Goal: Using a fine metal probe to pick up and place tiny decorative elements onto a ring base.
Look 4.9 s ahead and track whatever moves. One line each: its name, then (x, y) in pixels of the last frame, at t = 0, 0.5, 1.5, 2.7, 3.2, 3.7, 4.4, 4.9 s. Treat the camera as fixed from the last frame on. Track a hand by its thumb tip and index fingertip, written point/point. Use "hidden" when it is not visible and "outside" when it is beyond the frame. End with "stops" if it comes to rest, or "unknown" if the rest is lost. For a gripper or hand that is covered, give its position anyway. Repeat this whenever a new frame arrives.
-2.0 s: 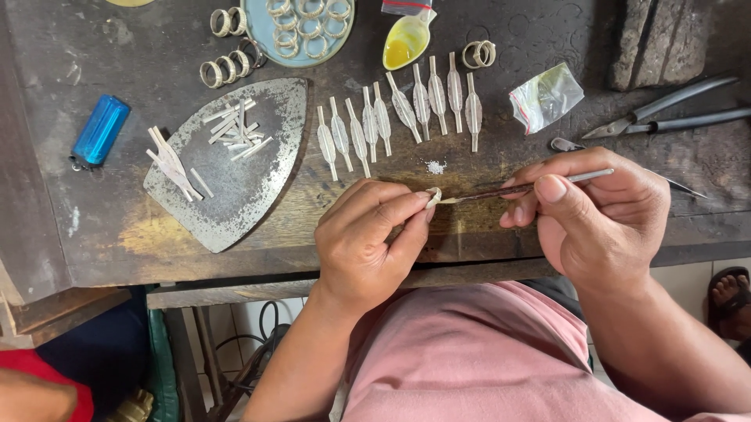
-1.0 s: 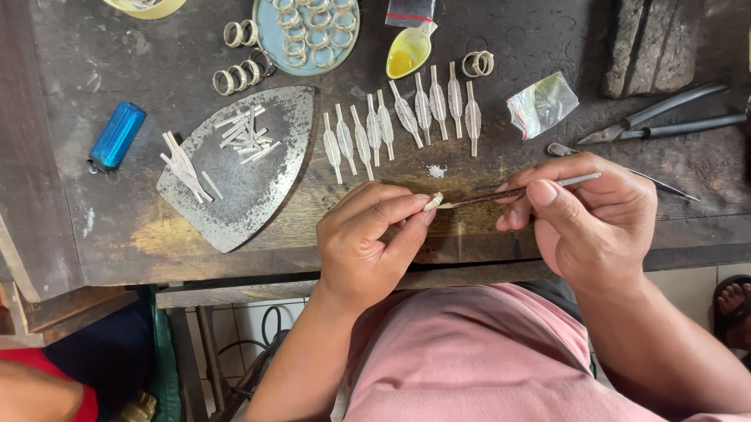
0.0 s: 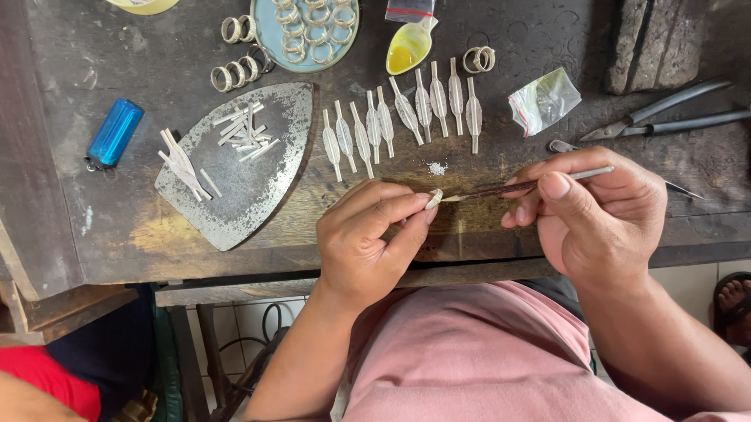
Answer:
silver filigree ring: (433, 199) (429, 198) (430, 198) (431, 182) stops
thin brown brush with silver end: (528, 185) (519, 185) (520, 186) (520, 153) (517, 158) (531, 169) (520, 168) (519, 169)
left hand: (433, 203)/(428, 202) (439, 206)/(425, 211) (436, 208)/(425, 209) (435, 192)/(427, 186) stops
right hand: (550, 180)/(539, 180) (537, 180)/(524, 177) (540, 182)/(528, 178) (523, 148)/(524, 146) (521, 151)/(524, 146) (550, 164)/(540, 162) (539, 164)/(526, 162) (535, 166)/(523, 161)

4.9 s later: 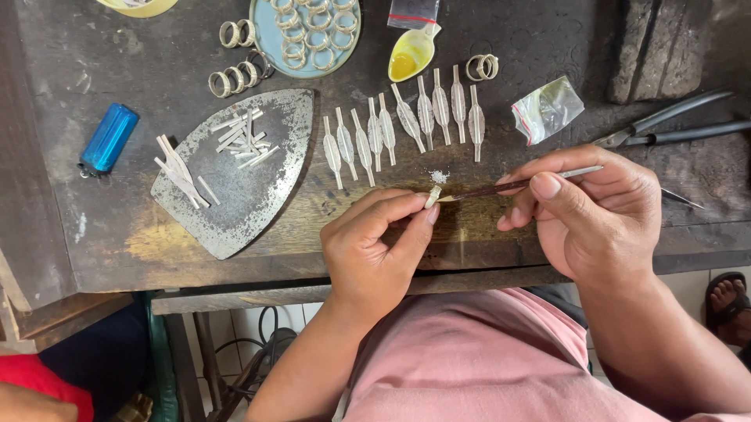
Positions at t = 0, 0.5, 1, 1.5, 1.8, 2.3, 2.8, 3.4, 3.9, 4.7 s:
thin brown brush with silver end: (521, 183) (523, 184) (522, 185) (522, 186) (523, 186) (523, 189) (529, 190) stops
right hand: (538, 181)/(525, 174) (541, 182)/(528, 176) (541, 182)/(524, 179) (541, 184)/(526, 177) (542, 186)/(527, 178) (539, 186)/(524, 181) (548, 187)/(536, 183) (540, 189)/(530, 185) (545, 191)/(537, 190) (549, 190)/(537, 186)

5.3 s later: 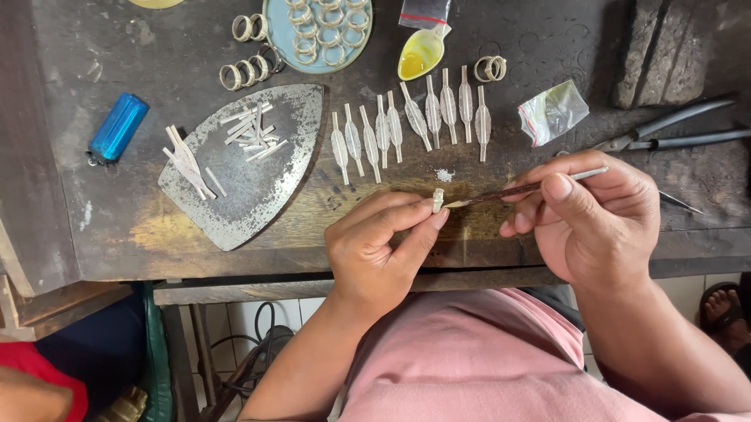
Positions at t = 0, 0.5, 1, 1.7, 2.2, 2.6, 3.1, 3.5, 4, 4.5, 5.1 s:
silver filigree ring: (438, 200) (438, 200) (437, 200) (419, 195) (431, 203) (398, 193) (405, 193) (395, 190) (402, 122) (408, 133) (408, 132)
thin brown brush with silver end: (526, 188) (526, 188) (525, 189) (551, 188) (469, 178) (522, 143) (492, 9) (482, 7) (487, 2) (481, 6) (488, 5)
left hand: (443, 212)/(433, 211) (444, 212)/(435, 211) (445, 208)/(435, 213) (423, 213)/(415, 200) (436, 224)/(426, 214) (396, 205)/(391, 195) (402, 195)/(400, 192) (395, 199)/(389, 188) (397, 128)/(390, 121) (404, 144)/(402, 129) (402, 144)/(403, 132)
right hand: (551, 181)/(531, 181) (550, 183)/(535, 179) (546, 188)/(530, 181) (581, 197)/(560, 180) (474, 211)/(468, 177) (545, 162)/(526, 132) outside/(488, 2) outside/(480, 1) outside outside/(478, 2) outside/(487, 1)

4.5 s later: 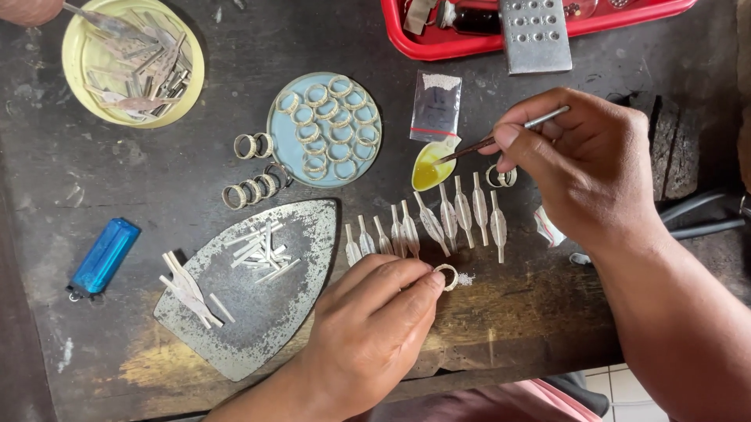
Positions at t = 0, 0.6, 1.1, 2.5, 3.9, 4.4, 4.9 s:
silver filigree ring: (445, 278) (445, 276) (442, 289) (462, 323) (458, 314) (457, 307) (451, 306)
thin brown brush with silver end: (500, 137) (507, 136) (523, 134) (549, 308) (517, 141) (510, 143) (529, 140)
left hand: (440, 285)/(440, 278) (438, 285)/(442, 281) (434, 289)/(438, 298) (449, 319)/(462, 326) (455, 317)/(457, 319) (455, 312)/(458, 310) (451, 309)/(453, 316)
right hand: (496, 128)/(496, 133) (505, 130)/(506, 133) (524, 120)/(524, 125) (557, 309)/(552, 294) (517, 130)/(514, 134) (510, 136)/(507, 139) (526, 129)/(530, 132)

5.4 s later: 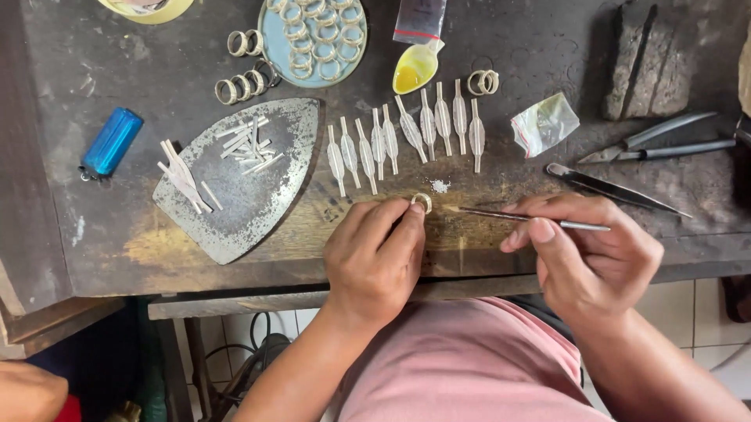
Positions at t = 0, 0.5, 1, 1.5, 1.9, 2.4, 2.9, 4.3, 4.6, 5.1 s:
thin brown brush with silver end: (526, 218) (510, 225) (506, 228) (545, 78) (477, 26) (474, 29) (568, 119) (505, 218) (526, 210) (525, 204)
left hand: (421, 208)/(420, 213) (424, 211)/(422, 213) (421, 208)/(423, 213) (421, 213)/(418, 222) (417, 197)/(414, 203) (414, 194)/(415, 198) (416, 200)/(413, 214) (419, 205)/(421, 207) (418, 204)/(421, 212) (420, 206)/(416, 210)
right hand: (538, 220)/(538, 212) (513, 220)/(513, 219) (509, 226)/(512, 222) (544, 69)/(542, 64) (478, 16)/(474, 24) (477, 18)/(473, 27) (554, 121)/(541, 123) (505, 219)/(507, 214) (534, 210)/(535, 205) (539, 205)/(534, 198)

